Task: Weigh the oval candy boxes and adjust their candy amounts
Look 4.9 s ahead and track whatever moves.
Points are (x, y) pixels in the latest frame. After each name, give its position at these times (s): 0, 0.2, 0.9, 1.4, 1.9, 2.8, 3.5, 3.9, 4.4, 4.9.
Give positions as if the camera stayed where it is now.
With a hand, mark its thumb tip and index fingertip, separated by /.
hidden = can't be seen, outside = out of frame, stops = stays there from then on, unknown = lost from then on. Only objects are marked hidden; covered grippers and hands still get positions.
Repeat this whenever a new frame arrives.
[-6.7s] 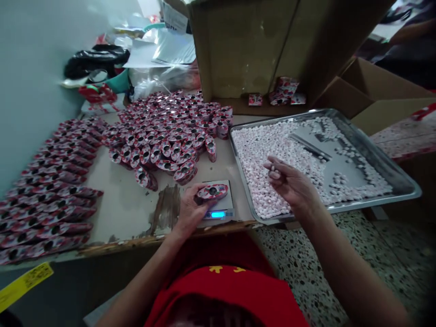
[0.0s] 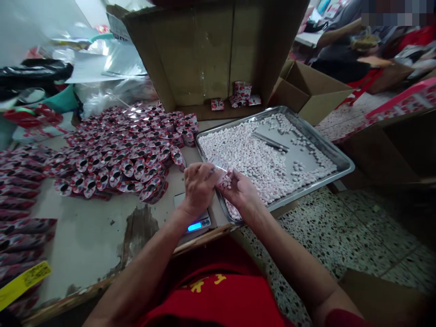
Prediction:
red and pink oval candy box: (217, 174) (205, 172) (184, 205) (184, 205) (184, 205) (184, 205) (186, 204) (185, 204) (187, 202) (145, 224)
handful of small pale pink candies: (228, 182) (224, 179) (239, 174) (197, 191) (171, 208) (252, 149) (224, 161) hidden hidden hidden
left hand: (215, 175)/(222, 173) (206, 177)/(202, 171) (146, 227)/(135, 214) (128, 233)/(113, 222) (155, 227)/(144, 215) (167, 219)/(156, 204) (182, 221)/(176, 196) (183, 222)/(172, 200) (188, 209)/(187, 197) (150, 228)/(143, 216)
right hand: (224, 165)/(222, 169) (225, 173)/(224, 168) (233, 170)/(232, 166) (186, 184)/(190, 183) (156, 207)/(164, 209) (245, 136)/(249, 139) (218, 155)/(215, 153) (173, 208)/(168, 205) (197, 211)/(201, 213) (215, 229)/(217, 230)

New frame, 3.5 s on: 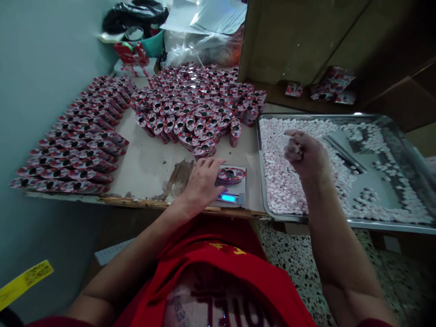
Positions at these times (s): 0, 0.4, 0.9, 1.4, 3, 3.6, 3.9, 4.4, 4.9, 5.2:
red and pink oval candy box: (230, 175) (229, 175) (231, 174) (192, 175) (109, 130) hidden hidden hidden hidden hidden
red and pink oval candy box: (204, 150) (204, 150) (204, 150) (204, 150) (204, 150) (204, 150) (207, 146) (225, 145) (234, 155) (234, 155)
small silver digital scale: (230, 187) (230, 187) (230, 187) (230, 187) (230, 187) (233, 173) (231, 161) stops
left hand: (221, 187)/(226, 164) (221, 189)/(221, 166) (231, 180)/(234, 170) (196, 180)/(194, 168) (121, 125)/(123, 126) (241, 190)/(249, 173) (218, 164)/(218, 153) (221, 152)/(221, 151) (212, 151)/(211, 144) (181, 147)/(179, 140)
right hand: (290, 141)/(287, 137) (232, 171)/(223, 167) (247, 184)/(245, 189) (247, 209)/(246, 211) (276, 156)/(281, 175) (262, 160)/(261, 174) (277, 164)/(273, 177) (310, 164)/(317, 159) (289, 151)/(292, 141) (241, 135)/(246, 139)

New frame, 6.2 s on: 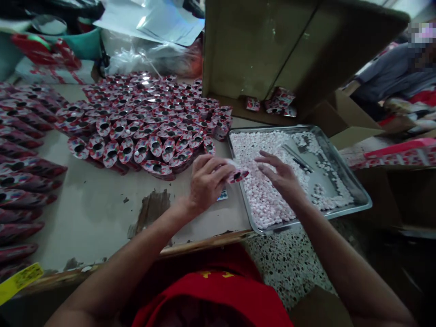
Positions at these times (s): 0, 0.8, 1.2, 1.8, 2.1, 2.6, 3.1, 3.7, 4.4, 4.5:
red and pink oval candy box: (234, 174) (265, 161) (244, 168) (212, 180) stops
handful of small pale pink candies: hidden (266, 181) (263, 179) (281, 169) (293, 163) (224, 169) hidden hidden hidden hidden
left hand: (230, 176)/(236, 171) (269, 178)/(276, 178) (248, 173)/(245, 165) (193, 197)/(184, 182) (182, 190)/(177, 181) (166, 194)/(159, 183) (186, 194)/(182, 181) (183, 196)/(179, 183) (185, 199)/(181, 189) (191, 199)/(188, 188)
right hand: (260, 165)/(260, 162) (266, 166)/(265, 164) (264, 172)/(265, 167) (279, 167)/(279, 170) (288, 154)/(293, 159) (219, 177)/(220, 170) (217, 174)/(214, 176) (227, 168)/(221, 169) (265, 184)/(266, 182) (265, 182)/(268, 181)

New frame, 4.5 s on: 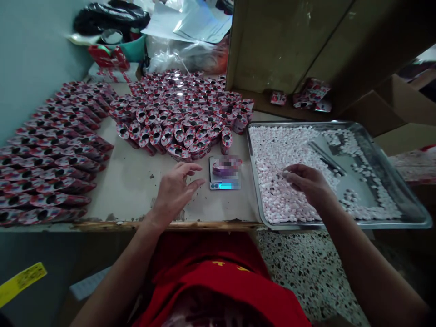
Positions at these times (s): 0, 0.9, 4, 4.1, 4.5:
red and pink oval candy box: (123, 133) (123, 133) (102, 131) (104, 128) (260, 161)
left hand: (203, 180)/(202, 170) (197, 175)/(196, 167) (113, 140)/(106, 128) (121, 140)/(109, 126) (257, 167)/(265, 167)
right hand: (280, 174)/(283, 175) (214, 165)/(222, 156) unknown

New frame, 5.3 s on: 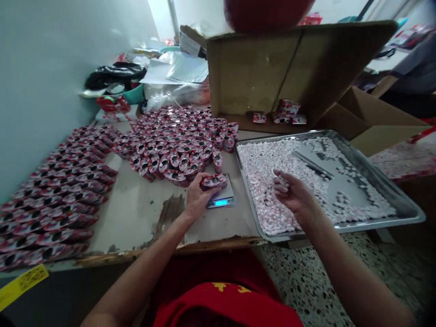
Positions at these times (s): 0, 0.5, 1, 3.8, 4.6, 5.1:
red and pink oval candy box: (136, 163) (136, 163) (136, 163) (119, 169) (237, 171) (228, 175)
handful of small pale pink candies: (279, 183) (267, 184) (233, 169) hidden hidden hidden
left hand: (220, 189)/(212, 177) (179, 184)/(175, 181) (199, 192)/(187, 174) (118, 177)/(119, 170) (232, 171)/(239, 166) (233, 180)/(225, 170)
right hand: (276, 175)/(276, 173) (263, 179)/(261, 175) (227, 165)/(230, 164) (269, 167)/(269, 166) (275, 161)/(267, 163) (257, 181)/(256, 174)

